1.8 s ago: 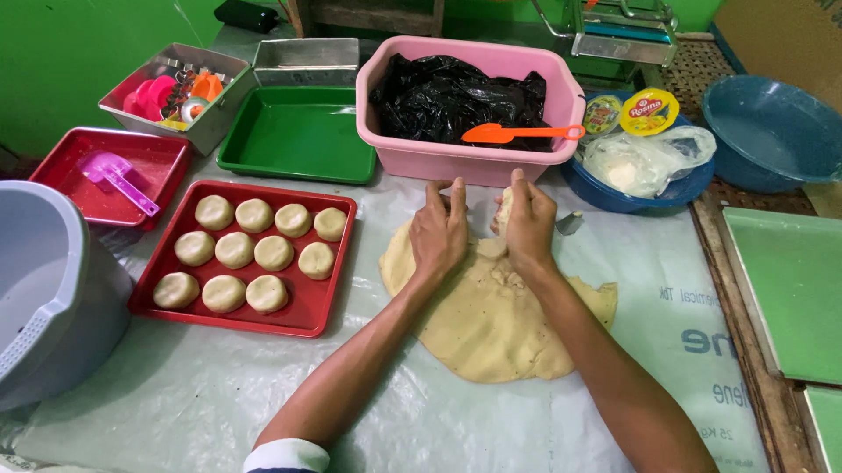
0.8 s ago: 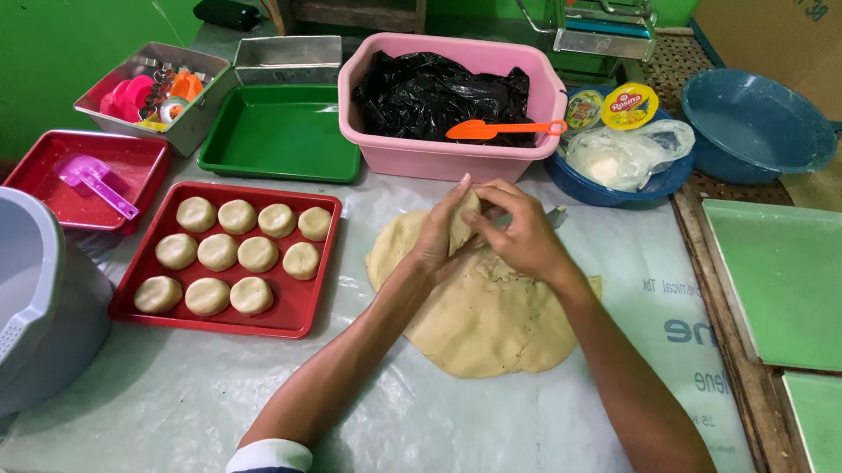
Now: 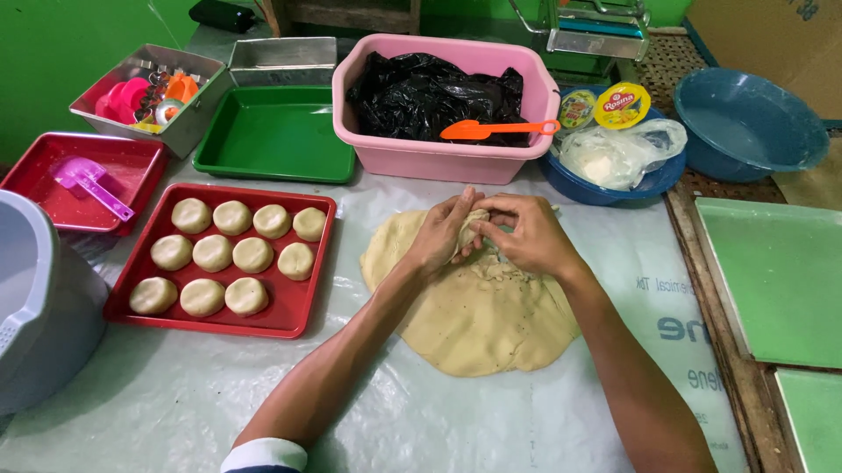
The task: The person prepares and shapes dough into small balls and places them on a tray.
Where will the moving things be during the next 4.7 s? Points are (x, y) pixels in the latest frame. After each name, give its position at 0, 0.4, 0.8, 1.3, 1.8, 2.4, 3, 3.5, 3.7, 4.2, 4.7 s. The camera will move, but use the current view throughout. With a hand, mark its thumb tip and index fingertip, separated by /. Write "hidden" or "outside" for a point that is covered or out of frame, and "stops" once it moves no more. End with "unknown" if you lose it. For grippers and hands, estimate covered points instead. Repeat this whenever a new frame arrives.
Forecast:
small lump of pale dough: (471, 229) (438, 220) (434, 223) (448, 205) (454, 201) (469, 225) (460, 224) (445, 220) (441, 215) (437, 224) (433, 226)
left hand: (466, 190)/(489, 201) (440, 174)/(469, 170) (453, 194)/(454, 165) (470, 213)/(470, 177) (464, 188)/(465, 158) (476, 191)/(479, 214) (467, 193)/(477, 195) (458, 191)/(468, 189) (453, 196)/(453, 173) (453, 188)/(462, 182) (447, 187)/(456, 193)
right hand: (475, 229)/(469, 215) (499, 210)/(488, 197) (466, 247)/(458, 235) (461, 239)/(465, 231) (466, 219)/(459, 223) (463, 236)/(474, 210) (471, 221)/(463, 213) (503, 194)/(489, 184) (492, 213)/(477, 208) (465, 258)/(465, 238) (455, 261)/(452, 251)

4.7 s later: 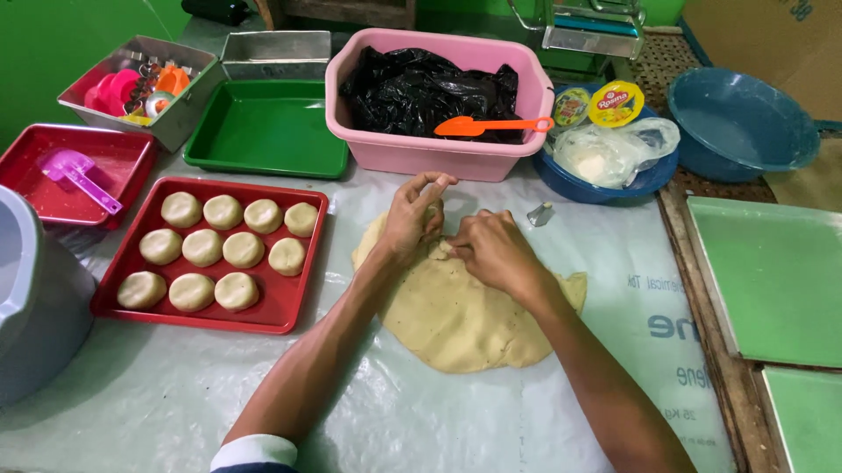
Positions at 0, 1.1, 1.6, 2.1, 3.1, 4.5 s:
small lump of pale dough: (429, 218) (535, 208) (452, 236) (426, 227) (445, 240) (433, 241)
left hand: (443, 179)/(452, 185) (450, 187)/(475, 172) (429, 198)/(469, 189) (443, 205)/(444, 187) (464, 218)/(471, 210) (436, 192)/(443, 211)
right hand: (452, 254)/(448, 244) (518, 167)/(513, 207) (464, 237)/(451, 217) (472, 236)/(474, 218) (475, 237)/(473, 227) (501, 219)/(498, 217)

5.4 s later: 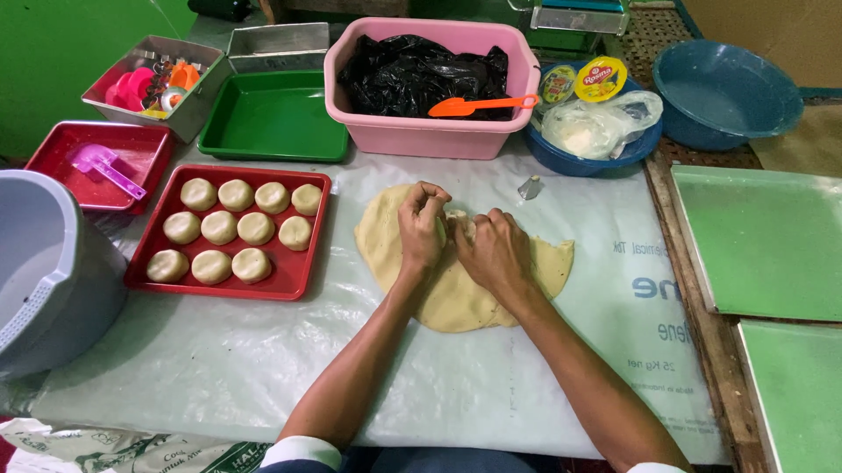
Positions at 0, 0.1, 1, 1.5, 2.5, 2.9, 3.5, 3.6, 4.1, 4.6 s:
small lump of pale dough: (435, 221) (438, 224) (434, 220) (436, 225) (435, 225) (436, 225) (416, 226) (409, 224) (416, 224) (420, 227)
left hand: (438, 197)/(445, 201) (440, 197)/(446, 204) (429, 196)/(433, 209) (431, 196)/(443, 211) (427, 196)/(439, 213) (428, 194)/(439, 214) (393, 192)/(409, 211) (381, 191)/(401, 209) (396, 191)/(410, 211) (401, 190)/(416, 211)
right hand: (457, 225)/(476, 220) (458, 224)/(478, 224) (464, 212)/(475, 217) (455, 222)/(466, 231) (452, 230)/(457, 239) (456, 232)/(458, 231) (446, 240)/(439, 218) (437, 245)/(428, 222) (441, 241)/(434, 222) (437, 237)/(435, 225)

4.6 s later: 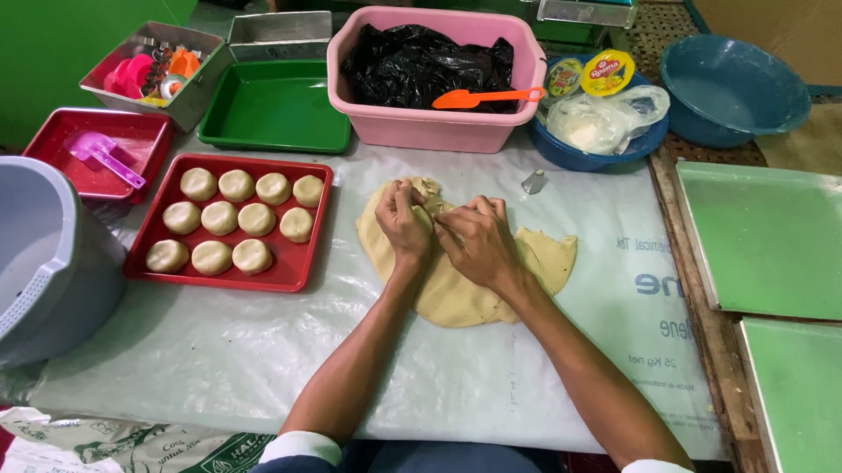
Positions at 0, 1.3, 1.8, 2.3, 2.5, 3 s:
small lump of pale dough: (421, 219) (438, 229) (484, 223) (463, 235) (455, 233) (458, 212)
left hand: (402, 181)/(417, 203) (425, 180)/(447, 200) (447, 186)/(486, 185) (440, 186)/(484, 182) (437, 183)/(493, 182) (477, 192)/(488, 210)
right hand: (439, 229)/(437, 217) (462, 228)/(456, 207) (497, 194)/(477, 206) (469, 218)/(457, 217) (437, 247)/(448, 200) (507, 204)/(517, 165)

